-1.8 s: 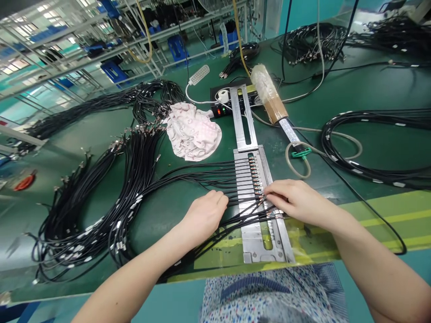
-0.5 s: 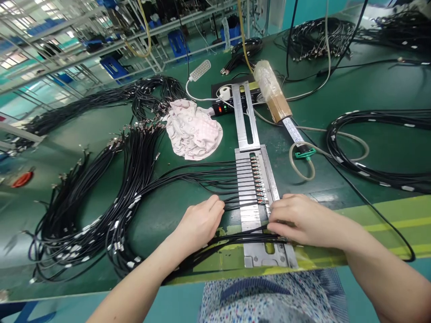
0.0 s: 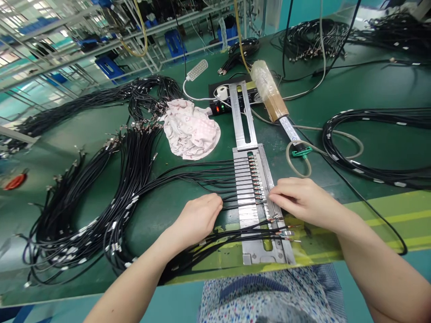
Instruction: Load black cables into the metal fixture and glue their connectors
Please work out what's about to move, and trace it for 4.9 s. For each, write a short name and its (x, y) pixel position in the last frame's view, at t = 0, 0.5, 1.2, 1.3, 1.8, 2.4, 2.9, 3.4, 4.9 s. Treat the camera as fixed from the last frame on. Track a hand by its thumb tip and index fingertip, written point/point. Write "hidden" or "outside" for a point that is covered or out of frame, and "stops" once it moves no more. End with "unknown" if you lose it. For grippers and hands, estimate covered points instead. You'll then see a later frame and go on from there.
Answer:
black cable with connector: hidden hidden hidden hidden (232, 226) (221, 208) (222, 209) (224, 208) (221, 204)
left hand: (220, 204)/(217, 214) (223, 196)/(217, 208) (219, 211)/(242, 204) (222, 212)/(242, 204) (231, 226)/(231, 228) (215, 209)/(212, 215) (213, 215)/(213, 220) (214, 218)/(242, 208) (223, 218)/(226, 223)
right hand: (273, 195)/(274, 205) (268, 195)/(265, 200) (256, 206)/(255, 208) (257, 206)/(256, 208) (267, 202)/(257, 202) (278, 204)/(265, 199) (275, 207)/(262, 204) (268, 207)/(253, 213) (278, 232)/(264, 233)

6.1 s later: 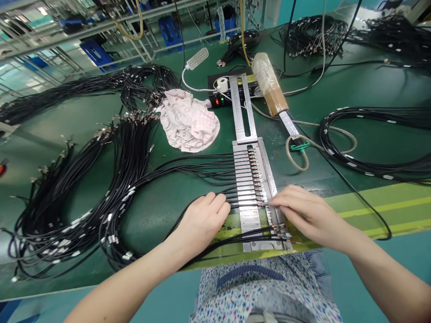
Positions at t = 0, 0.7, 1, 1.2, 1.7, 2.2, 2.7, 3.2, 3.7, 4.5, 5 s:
black cable with connector: (230, 205) (229, 203) (228, 204) (221, 205) (221, 205) hidden hidden hidden hidden hidden hidden
black cable with connector: hidden hidden hidden (242, 233) (236, 219) (228, 208) (232, 208) (231, 208) (234, 209) (236, 209) (240, 206)
left hand: (215, 209)/(219, 218) (223, 213)/(241, 207) (228, 216)/(241, 205) (240, 230)/(239, 223) (230, 220)/(234, 223) (223, 208)/(227, 211) (223, 214)/(230, 215) (220, 210)/(224, 215) (223, 213)/(230, 215) (225, 220)/(243, 209) (239, 221)/(246, 213)
right hand: (283, 207)/(269, 206) (271, 204)/(254, 209) (270, 206)/(255, 207) (281, 196)/(264, 199) (286, 201)/(270, 203) (291, 217)/(277, 224) (294, 220)/(277, 224) (292, 216)/(276, 217) (285, 212)/(262, 211) (280, 203)/(260, 203) (278, 200)/(261, 204)

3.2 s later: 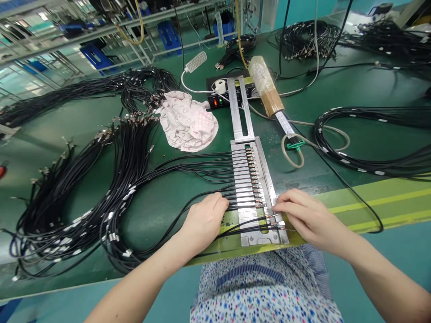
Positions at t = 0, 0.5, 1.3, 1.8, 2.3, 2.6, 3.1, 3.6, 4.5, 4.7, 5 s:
black cable with connector: (230, 205) (232, 205) (234, 205) (238, 203) hidden hidden hidden hidden hidden hidden hidden
black cable with connector: hidden hidden (245, 221) (245, 221) (248, 219) (242, 210) (243, 211) (247, 212) (249, 211) (250, 212) (244, 212)
black cable with connector: hidden hidden hidden hidden (253, 229) (253, 229) (253, 225) (256, 233) (260, 233) (260, 230) (244, 228)
left hand: (218, 207)/(223, 212) (222, 210)/(228, 212) (224, 217)/(241, 206) (237, 217)/(244, 209) (246, 219)/(244, 222) (234, 211)/(237, 216) (238, 214)/(239, 220) (236, 217)/(241, 223) (237, 217)/(242, 224) (240, 216)/(243, 222) (239, 218)/(245, 213)
right hand: (288, 210)/(273, 212) (281, 207)/(259, 207) (276, 199)/(257, 199) (275, 196)/(258, 200) (274, 197)/(259, 202) (274, 192)/(259, 200) (288, 216)/(271, 221) (289, 226)/(276, 231) (290, 227)/(277, 234) (289, 226)/(273, 228) (275, 220)/(259, 215)

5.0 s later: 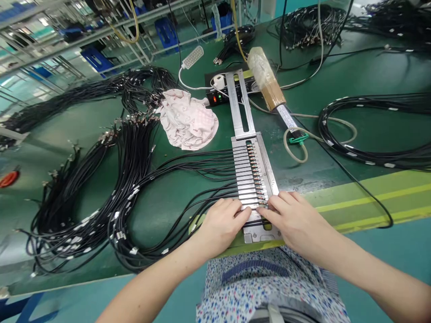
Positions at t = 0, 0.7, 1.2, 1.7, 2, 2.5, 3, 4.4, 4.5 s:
black cable with connector: (252, 222) (248, 221) (233, 212) (233, 213) (233, 215) (235, 215) (238, 215) hidden hidden
black cable with connector: (252, 224) (252, 224) (252, 224) (252, 224) (252, 224) (244, 229) (241, 226) stops
left hand: (242, 215)/(247, 210) (240, 224)/(244, 218) (228, 213)/(228, 218) (219, 216)/(222, 228) (218, 219)/(221, 233) (228, 223)/(221, 234) (230, 223)/(233, 224) (229, 224)/(231, 230) (227, 224)/(230, 232)
right hand: (278, 216)/(262, 212) (280, 215)/(263, 213) (286, 222)/(273, 207) (282, 225)/(271, 220) (282, 226)/(271, 220) (279, 229)/(277, 233) (273, 227)/(265, 219) (288, 221)/(273, 208) (288, 220)/(273, 208)

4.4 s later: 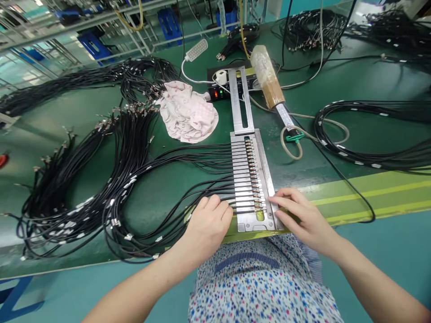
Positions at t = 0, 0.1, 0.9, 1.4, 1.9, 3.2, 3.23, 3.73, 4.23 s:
glue syringe with green cap: (285, 117) (285, 117) (285, 117) (285, 117) (285, 117) (295, 104) (300, 103) (335, 90) (336, 112)
tape-wrapped cardboard tube: (267, 76) (267, 76) (267, 76) (267, 76) (267, 76) (277, 55) (278, 51) (228, 99) (162, 137)
left hand: (224, 214)/(226, 220) (223, 214)/(224, 221) (232, 213)/(229, 221) (229, 216)/(229, 220) (228, 227)/(241, 211) (257, 107)/(275, 92) (259, 95)/(281, 78) (256, 105)/(271, 94) (199, 128)/(209, 121)
right hand: (280, 212)/(267, 200) (280, 212)/(267, 200) (281, 212)/(258, 203) (272, 216)/(254, 213) (264, 220)/(253, 215) (286, 105)/(288, 116) (289, 104)/(291, 116) (340, 118)/(326, 122) (349, 110)/(322, 107)

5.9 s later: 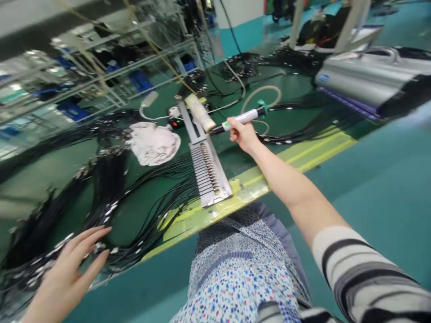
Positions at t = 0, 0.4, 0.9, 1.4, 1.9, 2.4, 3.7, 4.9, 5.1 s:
glue syringe with green cap: (241, 119) (241, 114) (218, 117) (218, 124) stops
left hand: (107, 248)/(112, 225) (159, 195)/(171, 186) (201, 160)/(198, 149) stops
right hand: (228, 117)/(231, 121) (226, 117)/(231, 118) (206, 123)/(210, 123) (208, 131)/(211, 128) stops

